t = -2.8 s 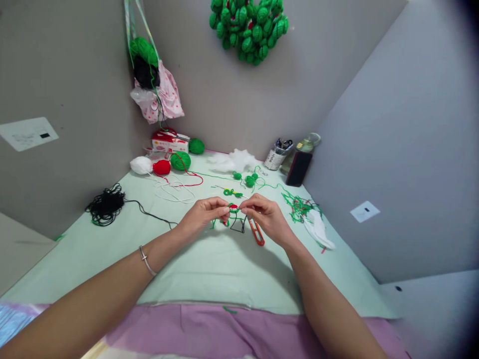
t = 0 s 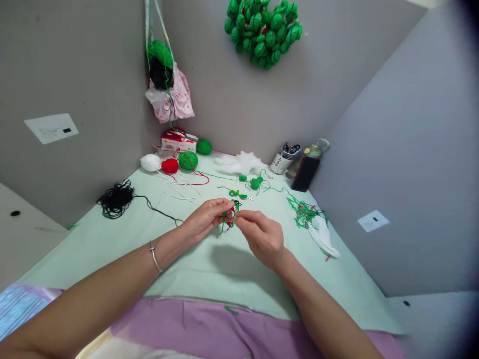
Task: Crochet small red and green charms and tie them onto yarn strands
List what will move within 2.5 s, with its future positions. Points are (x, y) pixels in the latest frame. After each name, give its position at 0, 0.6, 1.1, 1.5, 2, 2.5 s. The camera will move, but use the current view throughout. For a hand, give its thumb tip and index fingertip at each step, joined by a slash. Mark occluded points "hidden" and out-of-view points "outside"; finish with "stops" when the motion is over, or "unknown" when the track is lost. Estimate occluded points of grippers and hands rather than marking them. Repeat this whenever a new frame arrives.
small red and green crochet charm: (234, 207) (205, 186) (229, 202) (233, 208) stops
black yarn strand with needle: (227, 225) (270, 191) (241, 220) (243, 228) stops
left hand: (234, 203)/(230, 212) (206, 181)/(203, 183) (231, 201)/(227, 200) (237, 210)/(234, 208) stops
right hand: (245, 224)/(232, 225) (318, 184)/(321, 186) (246, 206)/(245, 205) (238, 210)/(239, 209) (242, 212)/(239, 216) (241, 214)/(239, 219)

